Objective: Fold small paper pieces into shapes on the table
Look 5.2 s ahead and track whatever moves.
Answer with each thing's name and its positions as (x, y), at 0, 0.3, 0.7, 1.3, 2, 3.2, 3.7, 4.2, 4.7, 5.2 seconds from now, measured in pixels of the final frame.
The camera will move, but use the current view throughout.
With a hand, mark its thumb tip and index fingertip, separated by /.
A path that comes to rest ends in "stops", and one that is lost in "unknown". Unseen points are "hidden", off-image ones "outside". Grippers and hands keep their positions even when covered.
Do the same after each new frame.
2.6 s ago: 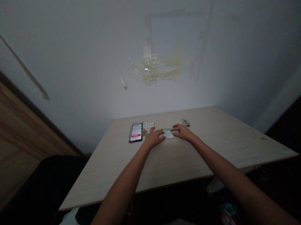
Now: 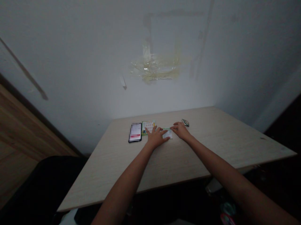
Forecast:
left hand: (170, 138)/(168, 131) (170, 138)/(168, 131) (164, 134)/(165, 131) (165, 134)/(166, 132) (165, 136)/(166, 133) (167, 139)/(169, 137) (166, 136)/(167, 134) (164, 134)/(165, 131) stops
right hand: (172, 129)/(170, 128) (172, 129)/(170, 128) (172, 132)/(169, 132) stops

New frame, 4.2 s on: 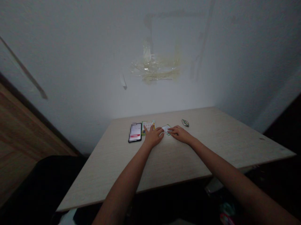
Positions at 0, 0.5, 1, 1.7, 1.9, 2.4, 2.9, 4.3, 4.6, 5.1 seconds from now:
left hand: (164, 134)/(165, 131) (164, 133)/(164, 129) (163, 133)/(164, 130) (163, 135)/(164, 132) (163, 136)/(165, 133) (165, 141)/(169, 137) (164, 140)/(169, 135) (160, 133)/(164, 129) stops

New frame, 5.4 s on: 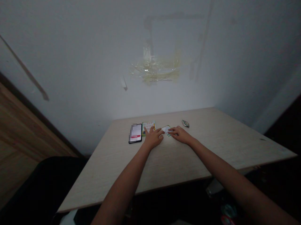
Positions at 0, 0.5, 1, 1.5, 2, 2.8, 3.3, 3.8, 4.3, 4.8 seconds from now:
left hand: (163, 136)/(165, 133) (164, 139)/(167, 135) (165, 141)/(169, 138) (165, 139)/(169, 137) (166, 137)/(167, 136) (163, 132)/(164, 131) (163, 134)/(165, 133) (164, 135)/(165, 136) (163, 135)/(163, 131) (163, 135)/(163, 132)
right hand: (171, 135)/(167, 133) (171, 135)/(167, 134) (171, 135)/(167, 134) (171, 135)/(167, 133) (171, 135)/(167, 134) (171, 135)/(167, 134) (170, 136)/(167, 133) (174, 133)/(172, 127) (175, 134)/(171, 129) (174, 134)/(170, 129)

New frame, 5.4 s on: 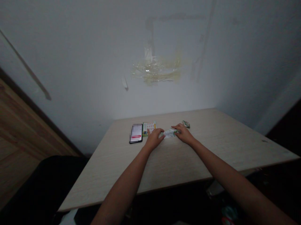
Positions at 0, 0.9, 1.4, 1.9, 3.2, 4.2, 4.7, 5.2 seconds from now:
left hand: (164, 136)/(164, 132) (165, 138)/(166, 134) (166, 140)/(167, 136) (166, 140)/(167, 136) (165, 134)/(165, 132) (166, 136)/(167, 136) (168, 138)/(169, 138) (166, 136)/(167, 136)
right hand: (175, 133)/(171, 128) (173, 136)/(171, 134) (172, 142)/(169, 132) (173, 140)/(170, 133) (173, 132)/(172, 132) (172, 134)/(171, 134) (173, 133)/(170, 132) (172, 134)/(169, 131)

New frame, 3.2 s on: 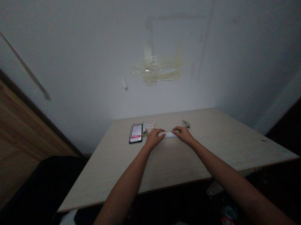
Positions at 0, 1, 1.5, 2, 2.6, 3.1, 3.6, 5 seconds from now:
left hand: (165, 134)/(165, 132) (165, 136)/(167, 136) (168, 137)/(169, 137) (165, 136)/(166, 136) stops

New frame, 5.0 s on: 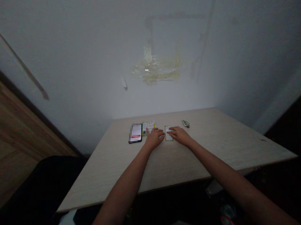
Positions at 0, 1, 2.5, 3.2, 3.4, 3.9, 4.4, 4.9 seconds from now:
right hand: (170, 135)/(167, 133) (171, 137)/(168, 132) (171, 137)/(167, 131) (172, 138)/(168, 131) (172, 139)/(168, 131) (173, 141)/(169, 131) (173, 139)/(173, 138) (173, 137)/(172, 134)

